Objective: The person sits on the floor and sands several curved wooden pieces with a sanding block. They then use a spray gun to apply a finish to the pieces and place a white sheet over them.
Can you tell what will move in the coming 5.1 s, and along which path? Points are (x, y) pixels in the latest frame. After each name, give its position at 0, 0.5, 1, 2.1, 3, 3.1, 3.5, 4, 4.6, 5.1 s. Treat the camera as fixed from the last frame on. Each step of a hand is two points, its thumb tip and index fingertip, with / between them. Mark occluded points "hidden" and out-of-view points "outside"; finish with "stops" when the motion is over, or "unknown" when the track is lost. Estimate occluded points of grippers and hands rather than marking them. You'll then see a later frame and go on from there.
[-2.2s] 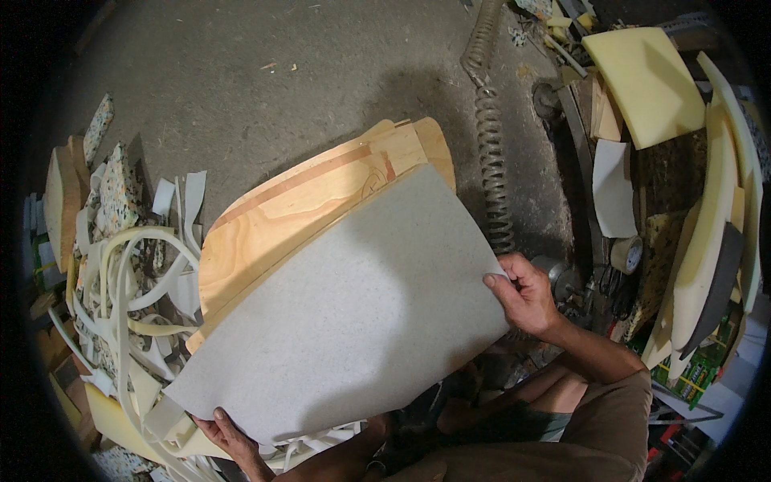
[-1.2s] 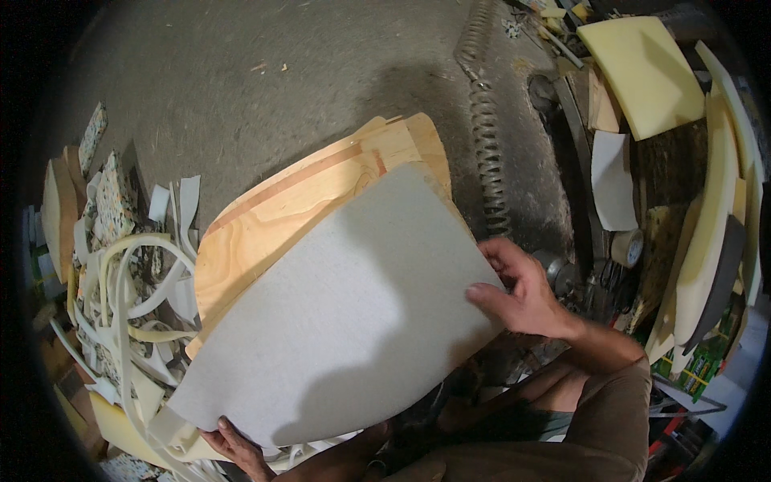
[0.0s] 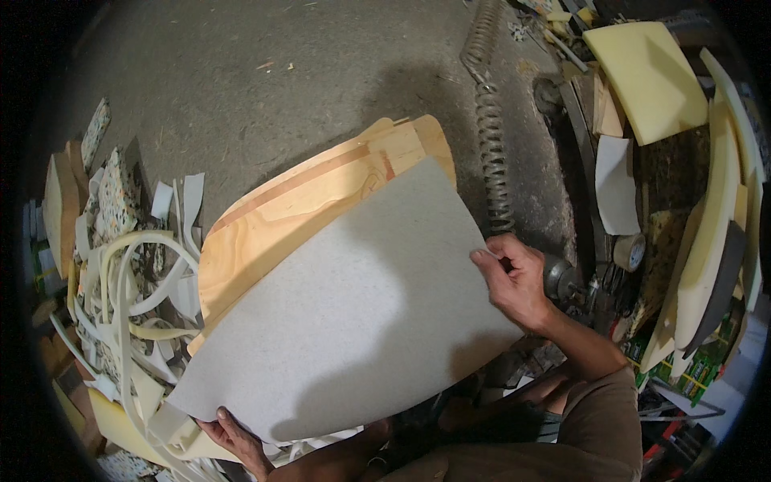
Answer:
left hand: (214, 409)/(196, 399) (215, 405)/(195, 394) (212, 401)/(191, 390) (224, 422)/(206, 410) (224, 419)/(206, 408) (225, 418)/(206, 406) (225, 414)/(203, 404) (219, 407)/(198, 397) (220, 404)/(204, 393) (212, 397)/(192, 386)
right hand: (478, 255)/(488, 254) (471, 254)/(482, 255) (463, 258)/(473, 253) (469, 248)/(484, 251) (464, 230)/(475, 229) (464, 229)/(475, 229) (464, 228)/(477, 229) (456, 220)/(469, 223) (455, 220)/(472, 216) (481, 317)/(498, 298)

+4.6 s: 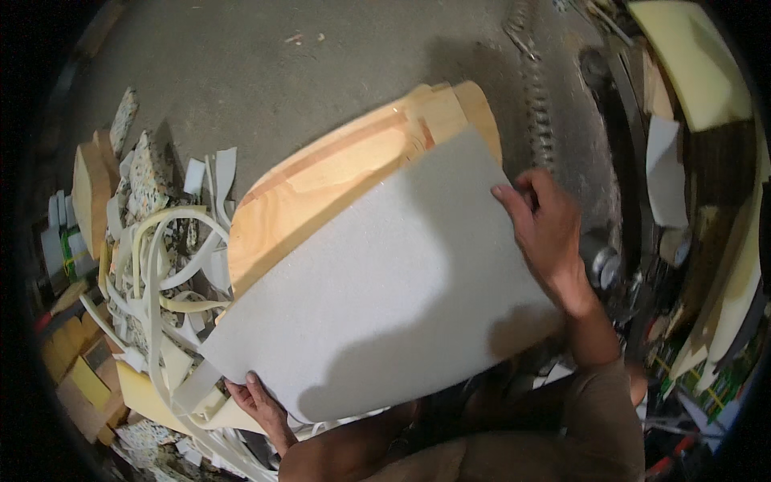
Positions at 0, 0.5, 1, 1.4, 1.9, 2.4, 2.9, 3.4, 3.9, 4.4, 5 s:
white foam sheet: (393, 284) (397, 270) (411, 281) (413, 283) (409, 284) (406, 283) (402, 288) (404, 282) (360, 312) (367, 322) (368, 327)
left hand: (245, 377)/(231, 365) (238, 370)/(219, 359) (231, 375)/(212, 362) (232, 373)/(208, 361) (233, 372)/(207, 368) (229, 371)/(203, 368) (231, 370)/(204, 367) (235, 372)/(210, 366) (256, 388)/(247, 381) (272, 431)/(262, 423) (282, 433)/(253, 421)
right hand: (499, 195)/(518, 191) (521, 303)/(541, 283) (538, 315)/(543, 313) (542, 305)/(548, 308) (535, 297)/(548, 302) (534, 295)/(547, 299) (534, 324)/(537, 325) (542, 313)/(547, 311) (453, 321)/(478, 248) (410, 319)/(421, 241) (388, 321)/(396, 243)

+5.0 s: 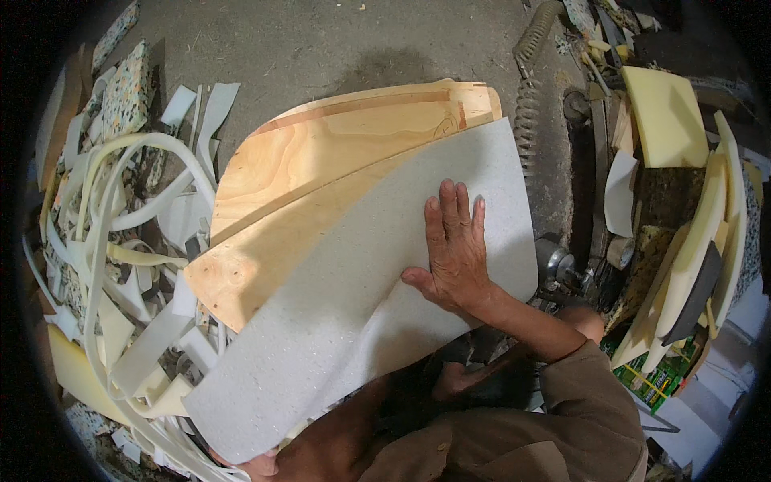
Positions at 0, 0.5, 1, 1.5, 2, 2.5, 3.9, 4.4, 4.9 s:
white foam sheet: (376, 284) (365, 273) (337, 289) (351, 284) (390, 281) (391, 299) (359, 271) (386, 292) (383, 303)
left hand: (252, 419)/(214, 406) (220, 395)/(190, 376) (231, 326)/(243, 319) (233, 333)/(236, 324) (197, 372)/(185, 341) (253, 474)/(201, 446) (184, 341)/(193, 330) (178, 423)/(172, 401) (144, 450)/(144, 425)
right hand: (399, 279)/(425, 199) (384, 266)/(405, 186) (369, 251)/(379, 171) (267, 277)/(267, 244) (314, 297)/(326, 221) (414, 276)/(444, 196) (385, 255)/(411, 174) (397, 303)/(424, 213) unknown

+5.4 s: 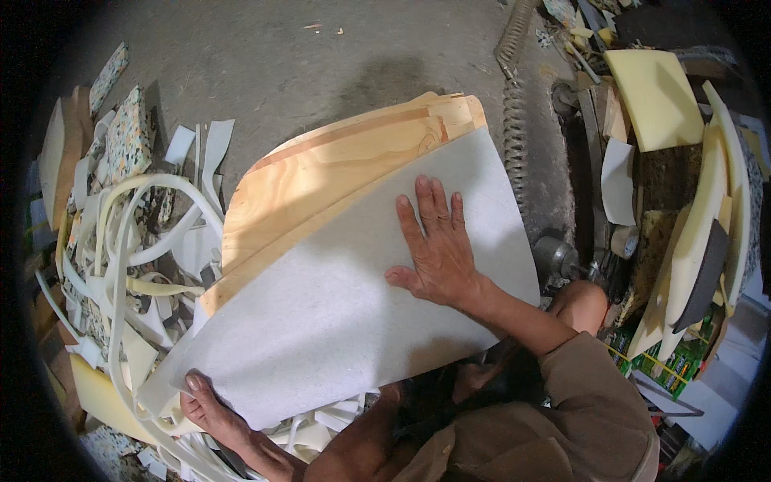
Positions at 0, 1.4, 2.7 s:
white foam sheet: (367, 287) (341, 303) (307, 333)
left hand: (186, 376)/(204, 386) (217, 335)/(229, 328) (228, 315)/(236, 325)

